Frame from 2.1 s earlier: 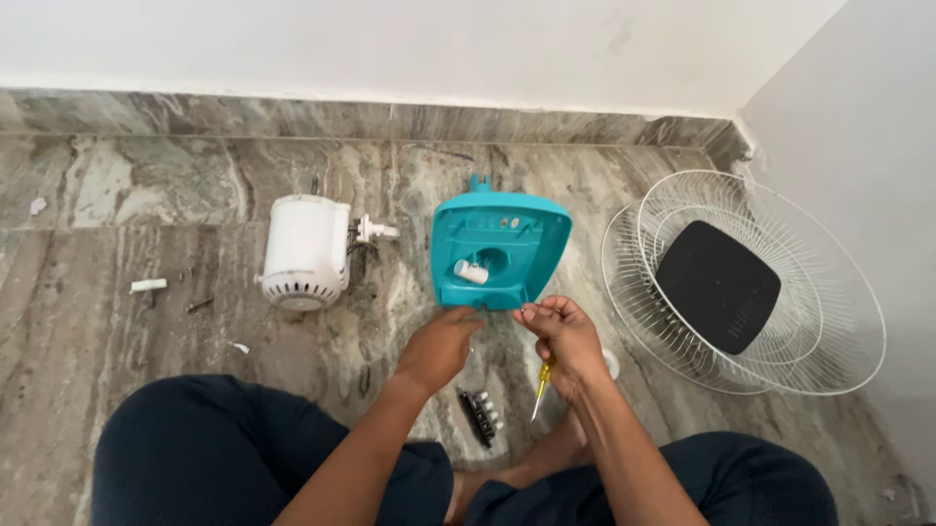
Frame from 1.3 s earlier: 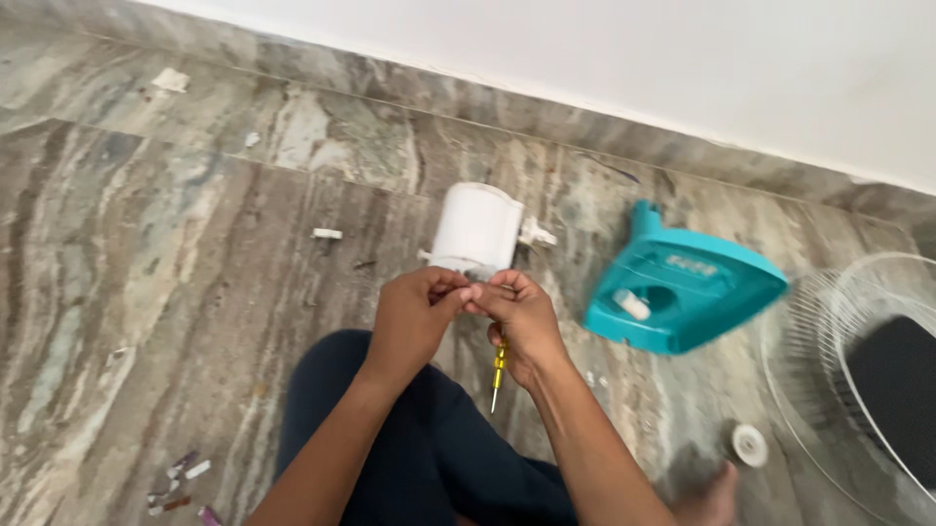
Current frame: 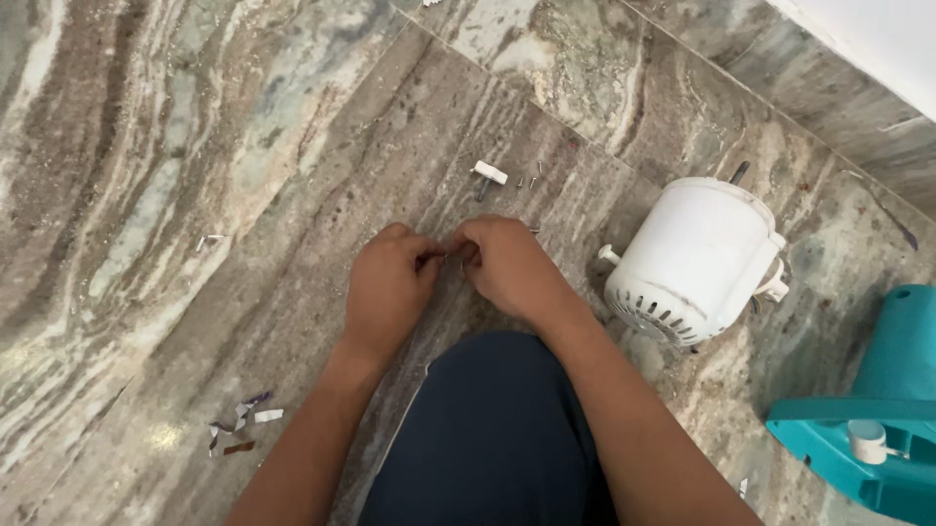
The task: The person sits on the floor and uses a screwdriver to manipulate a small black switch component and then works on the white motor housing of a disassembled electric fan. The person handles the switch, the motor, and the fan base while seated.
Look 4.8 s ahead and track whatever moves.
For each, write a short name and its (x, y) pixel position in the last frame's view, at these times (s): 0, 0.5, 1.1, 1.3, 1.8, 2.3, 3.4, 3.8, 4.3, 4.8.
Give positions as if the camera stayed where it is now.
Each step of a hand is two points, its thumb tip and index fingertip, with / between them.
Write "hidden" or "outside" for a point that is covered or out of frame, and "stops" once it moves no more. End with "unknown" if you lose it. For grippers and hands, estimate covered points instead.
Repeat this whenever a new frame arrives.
yellow screwdriver: hidden hidden (553, 341) (561, 335) outside outside outside outside outside outside
black switch with white buttons: outside outside outside outside outside outside (805, 502) (817, 507) (822, 511) (827, 518)
small metal screw: (445, 254) (447, 256) (448, 261) (463, 271) (509, 303) (573, 347) stops
left hand: (433, 263)/(442, 251) (437, 266)/(442, 254) (439, 270)/(443, 259) (455, 244)/(453, 228) (849, 473)/(838, 439) outside outside/(823, 503) outside/(838, 505) outside/(853, 483) outside/(859, 502)
right hand: (470, 265)/(447, 249) (461, 248)/(466, 249) (476, 238)/(472, 231) (527, 241)/(517, 209) outside outside outside outside outside outside

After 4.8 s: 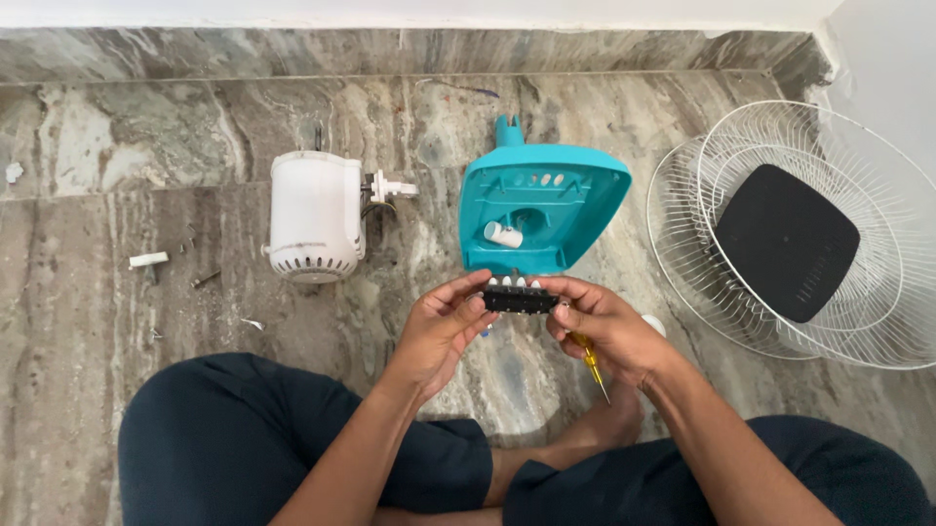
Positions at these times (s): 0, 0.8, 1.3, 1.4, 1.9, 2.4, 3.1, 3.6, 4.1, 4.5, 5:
yellow screwdriver: (589, 357) (584, 356) (581, 359) (582, 358) (586, 357) (585, 361) (567, 323) (588, 360) (564, 323) stops
black switch with white buttons: (519, 297) (514, 298) (517, 304) (518, 304) (516, 305) stops
left hand: (478, 302)/(486, 277) (478, 297)/(492, 277) (480, 299)/(495, 274) (480, 301)/(495, 274) (502, 319)/(507, 286) (512, 327)/(506, 286) (511, 331)/(507, 285) (513, 339)/(513, 287) (508, 333)/(504, 291) (510, 331)/(506, 294) (512, 328)/(503, 278)
right hand: (553, 309)/(529, 288) (553, 305)/(529, 288) (560, 304)/(525, 292) (562, 305)/(526, 295) (546, 309)/(529, 294) (533, 326)/(525, 296) (530, 332)/(522, 298) (532, 336)/(517, 304) (529, 332)/(521, 298) (527, 331)/(520, 298) (528, 329)/(518, 287)

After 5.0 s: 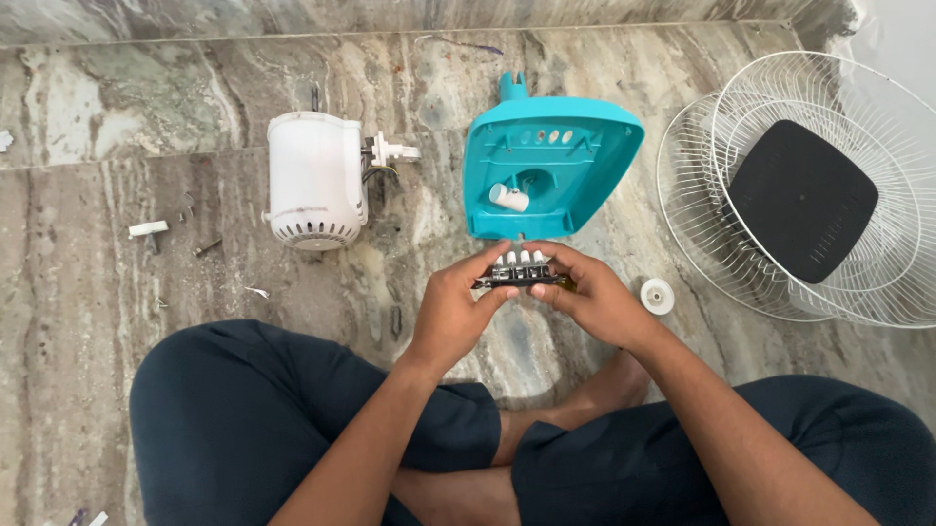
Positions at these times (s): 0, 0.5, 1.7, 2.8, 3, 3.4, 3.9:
yellow screwdriver: (567, 283) (569, 283) (595, 315) hidden hidden (575, 277) (580, 272)
left hand: (517, 291)/(508, 239) (512, 292)/(506, 238) (507, 278)/(471, 206) (504, 282)/(500, 219) (505, 285)/(501, 221) (507, 282)/(496, 216) (502, 279)/(487, 214)
right hand: (533, 291)/(522, 249) (537, 289)/(527, 257) (543, 279)/(533, 256) (542, 283)/(531, 255) (542, 284)/(531, 255) (544, 282)/(531, 248) (540, 279)/(536, 236)

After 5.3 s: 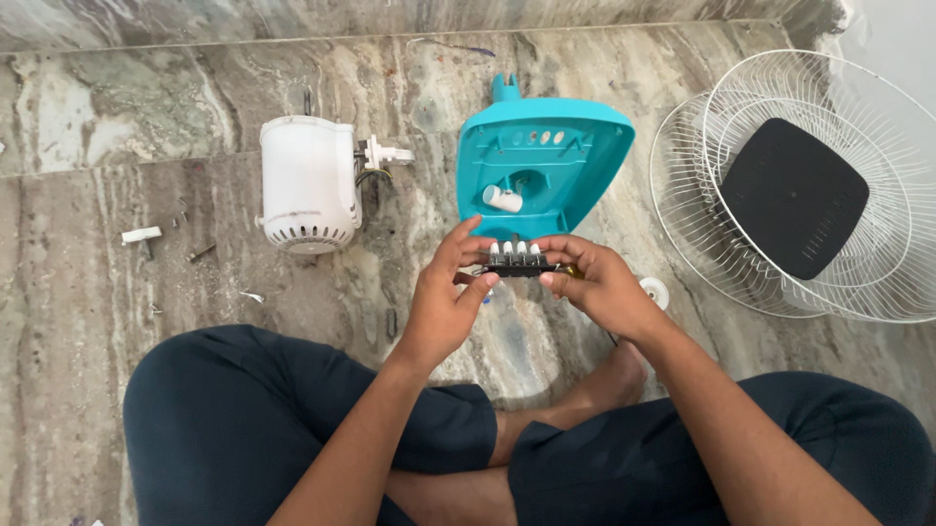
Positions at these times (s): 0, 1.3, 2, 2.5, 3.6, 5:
yellow screwdriver: (576, 275) (600, 325) (596, 318) (597, 317) (592, 317) (593, 307)
left hand: (496, 278)/(479, 216) (492, 272)/(477, 221) (489, 275)/(470, 220) (487, 270)/(486, 230) (492, 275)/(490, 228) (499, 283)/(498, 247)

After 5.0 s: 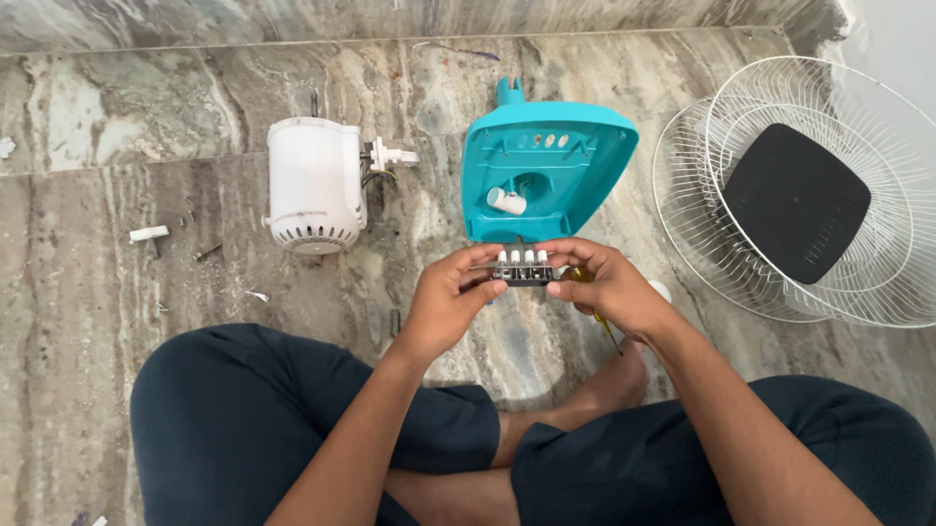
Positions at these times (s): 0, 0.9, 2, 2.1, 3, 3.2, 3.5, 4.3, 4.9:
yellow screwdriver: (597, 311) (516, 304) hidden hidden (529, 199) (600, 229) (596, 254) hidden hidden
black switch with white buttons: (522, 269) (437, 238) (101, 279) (98, 276) (76, 287) stops
left hand: (503, 286)/(502, 250) (405, 248)/(395, 226) (43, 300)/(33, 296) (35, 296)/(23, 292) (364, 199)/(358, 181) (454, 202)/(453, 184) (450, 191)/(448, 175) (454, 187)/(453, 168) (469, 212)/(445, 167)
right hand: (550, 291)/(535, 254) (462, 266)/(457, 232) (105, 270)/(97, 267) (106, 267)/(95, 259) (483, 193)/(481, 186) (548, 224)/(540, 221) (594, 280)/(560, 273) (610, 302)/(606, 296) (570, 194)/(572, 172)

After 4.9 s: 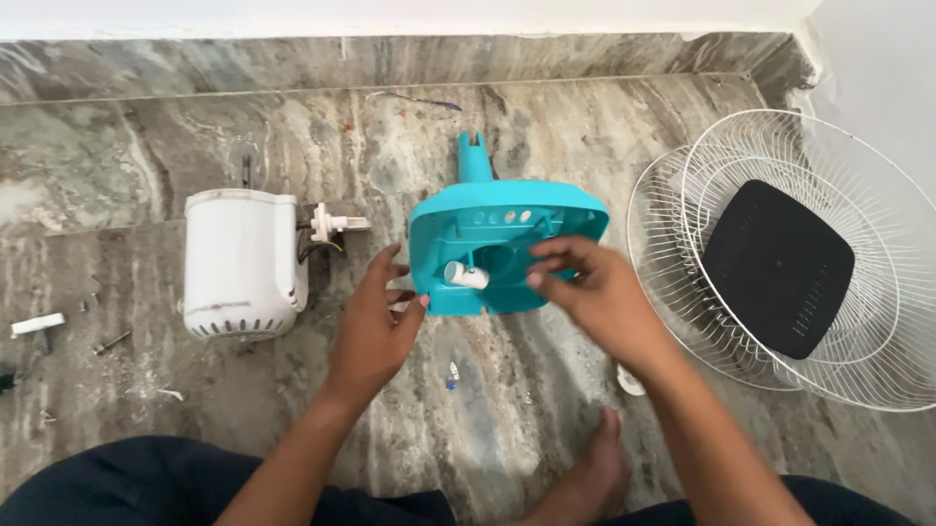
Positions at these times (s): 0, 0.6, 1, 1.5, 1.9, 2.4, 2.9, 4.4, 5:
yellow screwdriver: hidden hidden hidden hidden hidden (777, 303) (660, 286) (705, 279) (705, 280)
teal fan base: (505, 245) (505, 245) (544, 254) (569, 263) (581, 274) (585, 305) (624, 329) (621, 319) (621, 319)
left hand: (424, 299)/(398, 247) (474, 348)/(449, 265) (494, 370)/(474, 281) (533, 399)/(520, 294) (566, 345)/(558, 297) (570, 351)/(550, 289) (577, 349)/(592, 297) (604, 345)/(599, 290) (605, 349)/(597, 294)
right hand: (536, 281)/(538, 254) (485, 319)/(487, 271) (486, 306)/(499, 279) (507, 316)/(523, 289) (564, 297)/(554, 273) (784, 270)/(854, 163) (650, 252)/(661, 214) (728, 230)/(735, 218) (738, 238)/(746, 210)

